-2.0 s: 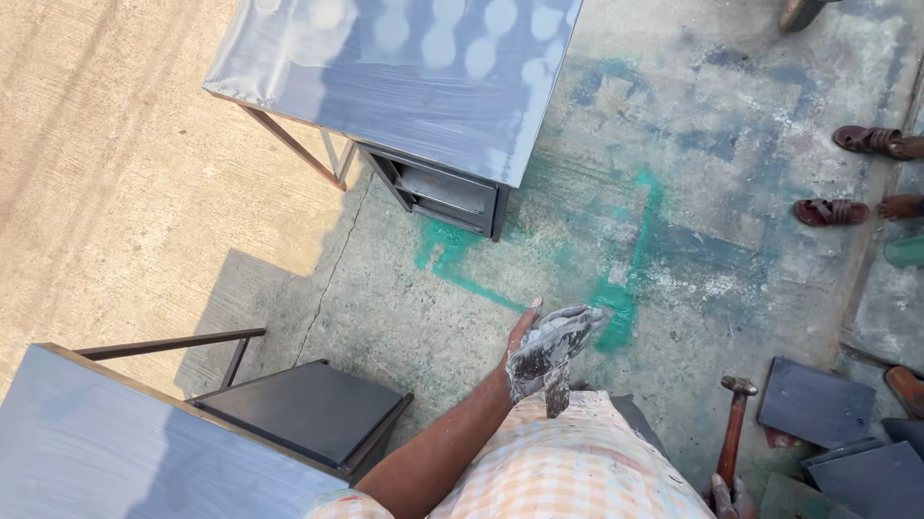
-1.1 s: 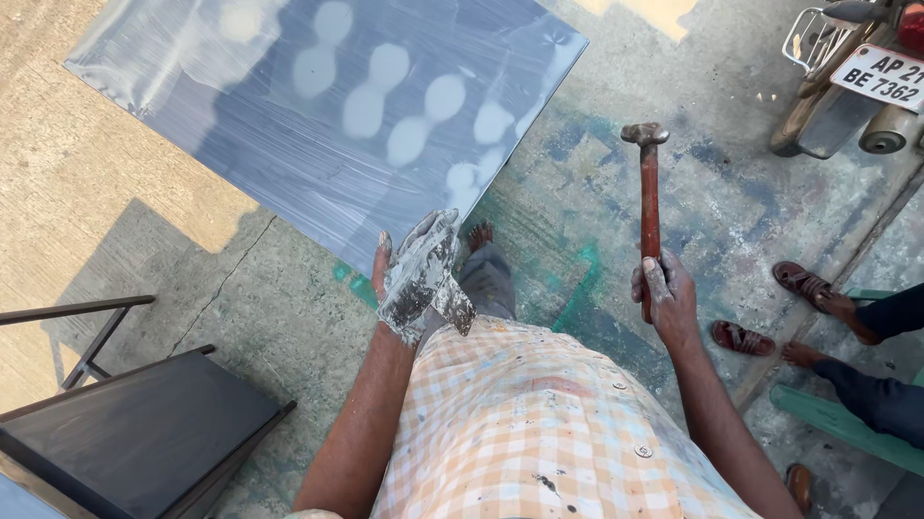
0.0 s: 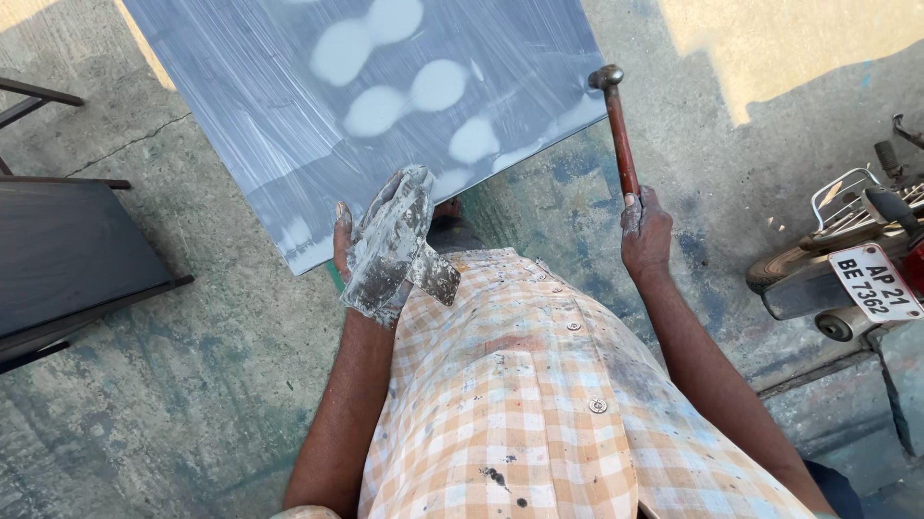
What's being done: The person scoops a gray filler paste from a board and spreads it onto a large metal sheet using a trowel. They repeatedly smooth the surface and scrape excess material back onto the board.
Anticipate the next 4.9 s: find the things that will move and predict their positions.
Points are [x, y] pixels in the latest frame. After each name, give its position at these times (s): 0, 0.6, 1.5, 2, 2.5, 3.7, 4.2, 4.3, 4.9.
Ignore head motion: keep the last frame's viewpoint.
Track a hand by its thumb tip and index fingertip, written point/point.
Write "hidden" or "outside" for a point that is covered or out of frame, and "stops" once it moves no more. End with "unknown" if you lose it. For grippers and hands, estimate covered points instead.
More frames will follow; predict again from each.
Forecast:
hammer with red wooden handle: [621, 144] [628, 111] [632, 114] [694, 102] [752, 100] [647, 118] [628, 244] [603, 252] hidden
metal putty trowel: [403, 248] [409, 253] [416, 251] [415, 247] [425, 246] [429, 241] [472, 237] [481, 236] [537, 231]
left hand: [338, 207]/[400, 178] [346, 210]/[406, 181] [355, 206]/[414, 178] [355, 205]/[413, 175] [368, 200]/[427, 174] [367, 197]/[429, 172] [365, 194]/[431, 168] [369, 202]/[434, 175] [479, 180]/[535, 151]
right hand: [634, 188]/[634, 188] [636, 185]/[631, 181] [644, 183]/[640, 182] [681, 183]/[668, 183] [707, 187]/[684, 182] [655, 181]/[658, 189] [639, 294]/[634, 295] [617, 296]/[616, 293] [564, 293]/[555, 237]

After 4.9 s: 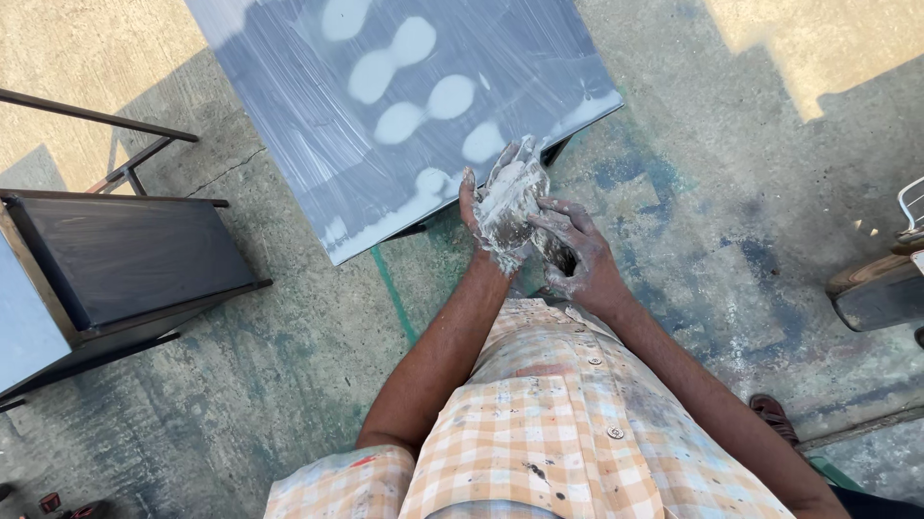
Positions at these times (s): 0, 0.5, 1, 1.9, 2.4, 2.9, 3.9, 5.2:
metal putty trowel: [523, 216] [579, 180] [565, 94] [565, 85] [528, 161] [540, 72] [569, 89] [393, 381]
left hand: [472, 174]/[523, 146] [561, 145]/[563, 129] [467, 95]/[465, 90] [435, 177]/[450, 170] [492, 150]/[544, 150] [372, 146]/[420, 115] [364, 190]/[398, 152] [307, 358]/[349, 307]
right hand: [547, 273]/[534, 220] [586, 215]/[575, 186] [576, 142]/[558, 94] [584, 112]/[575, 84] [548, 214]/[524, 161] [576, 107]/[544, 71] [595, 120]/[581, 98] [426, 388]/[393, 369]

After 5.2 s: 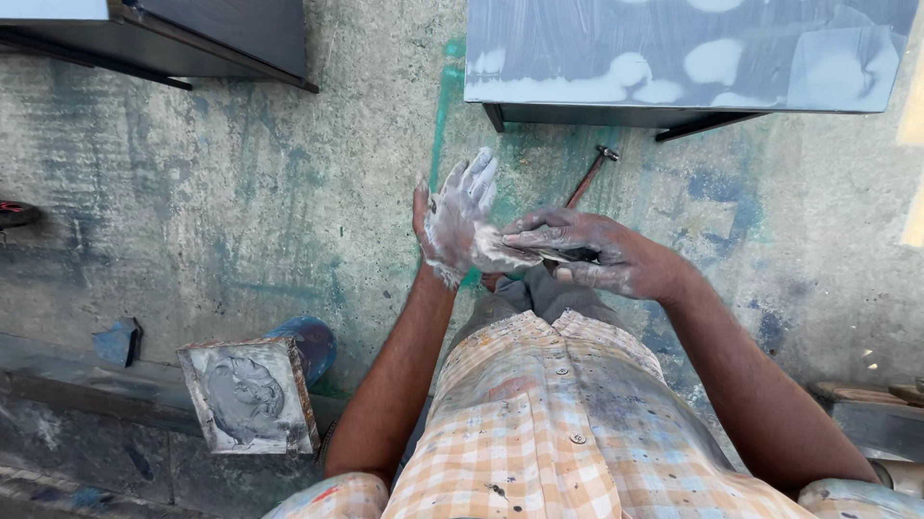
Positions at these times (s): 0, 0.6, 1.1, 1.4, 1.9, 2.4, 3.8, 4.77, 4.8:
metal putty trowel: [517, 249] [420, 224] [276, 200] [134, 174] outside outside outside outside outside
left hand: [422, 175]/[472, 151] [373, 186]/[437, 150] [199, 204]/[229, 154] [82, 197]/[98, 151] [37, 100]/[71, 83] outside outside/[28, 148] outside outside
right hand: [557, 274]/[519, 237] [417, 251]/[413, 161] [267, 251]/[225, 201] [183, 183]/[130, 172] outside/[8, 56] outside outside outside outside

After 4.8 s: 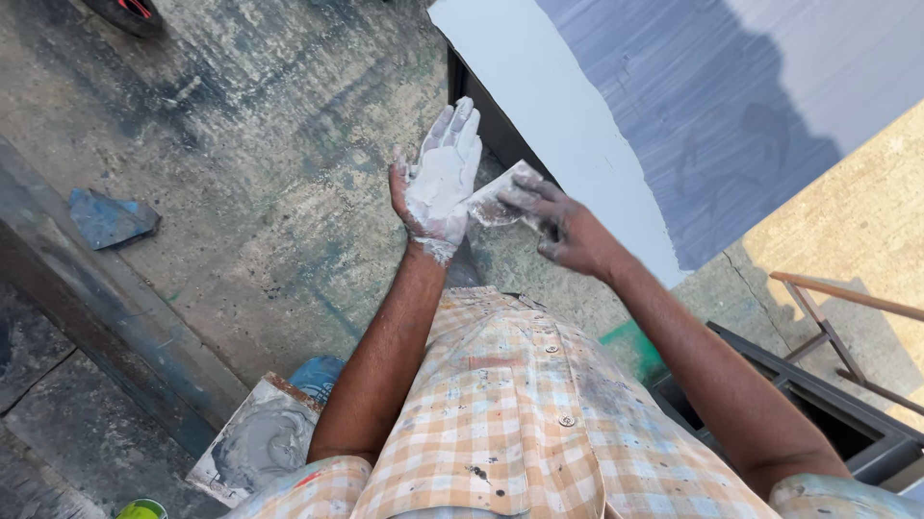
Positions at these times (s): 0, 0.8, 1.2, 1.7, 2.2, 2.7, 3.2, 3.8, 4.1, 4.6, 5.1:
metal putty trowel: [507, 198] [680, 294] [539, 206] outside [522, 40] [668, 246] [636, 270] outside outside outside [507, 109]
left hand: [394, 146]/[447, 105] [480, 219]/[513, 207] [498, 163]/[544, 145] [308, 173]/[339, 138] [336, 197]/[367, 166] [494, 243]/[520, 228] [590, 209]/[649, 222] [281, 175]/[308, 137] [276, 215]/[299, 184] [305, 182]/[330, 150] [412, 193]/[428, 177]
right hand: [546, 240]/[501, 186] [691, 340]/[671, 291] [578, 285]/[546, 231] [515, 24]/outside [557, 65]/[524, 41] [702, 287]/[663, 256] [640, 328]/[635, 271] outside outside outside [550, 95]/[539, 91]

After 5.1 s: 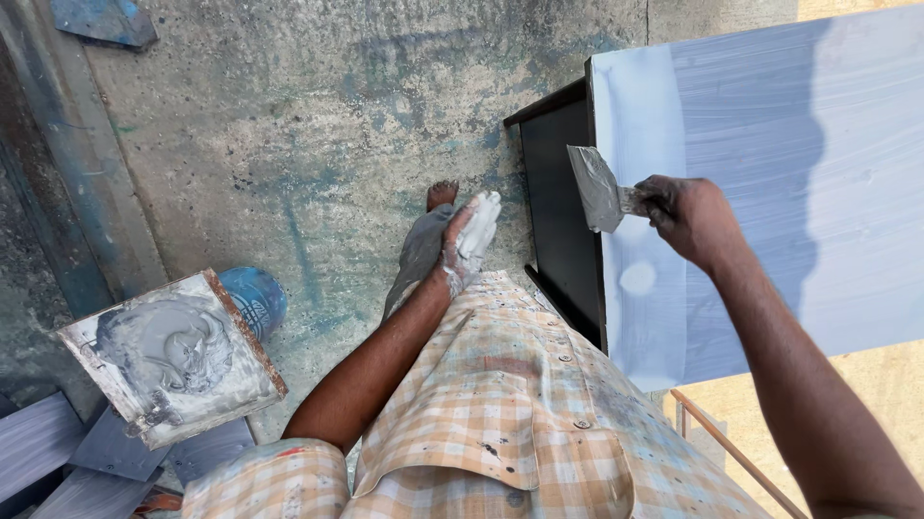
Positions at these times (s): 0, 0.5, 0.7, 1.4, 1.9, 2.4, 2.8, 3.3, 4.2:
metal putty trowel: [603, 192] [610, 25] [606, 12] [599, 96] [663, 395] [637, 308] [633, 244] [629, 303] [622, 418]
left hand: [471, 205]/[484, 192] [392, 164]/[428, 128] [371, 199]/[401, 166] [392, 222]/[419, 194] [511, 318]/[531, 308] [490, 273]/[538, 248] [441, 280]/[488, 249] [249, 365]/[281, 308] [606, 337]/[631, 330]
right hand: [649, 206]/[640, 195] [644, 53]/[635, 28] [629, 12]/outside [628, 116]/[635, 84] [673, 433]/[670, 411] [657, 342]/[652, 318] [673, 273]/[670, 247] [701, 139]/[695, 113] [623, 473]/[635, 466]

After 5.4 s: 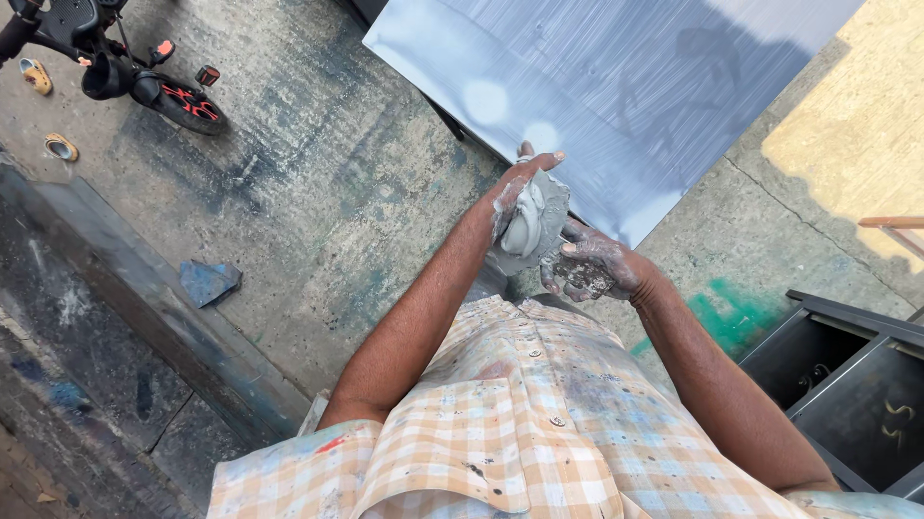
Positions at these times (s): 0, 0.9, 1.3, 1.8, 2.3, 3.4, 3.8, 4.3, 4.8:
metal putty trowel: [540, 231] [548, 20] [674, 119] outside [638, 84] outside [707, 62] [690, 131] [704, 158]
left hand: [554, 158]/[520, 155] [352, 191]/[360, 196] [343, 226]/[370, 201] [324, 222]/[351, 194] [424, 182]/[448, 166] [353, 146]/[392, 106] [392, 331]/[410, 286] [613, 213]/[612, 173] [661, 70]/[619, 62]
right hand: [561, 247]/[540, 216] [588, 61]/[542, 26] [709, 164]/[668, 126] outside [673, 100]/[660, 88] outside [730, 91]/[715, 64] [741, 165]/[694, 120] [759, 151]/[689, 143]

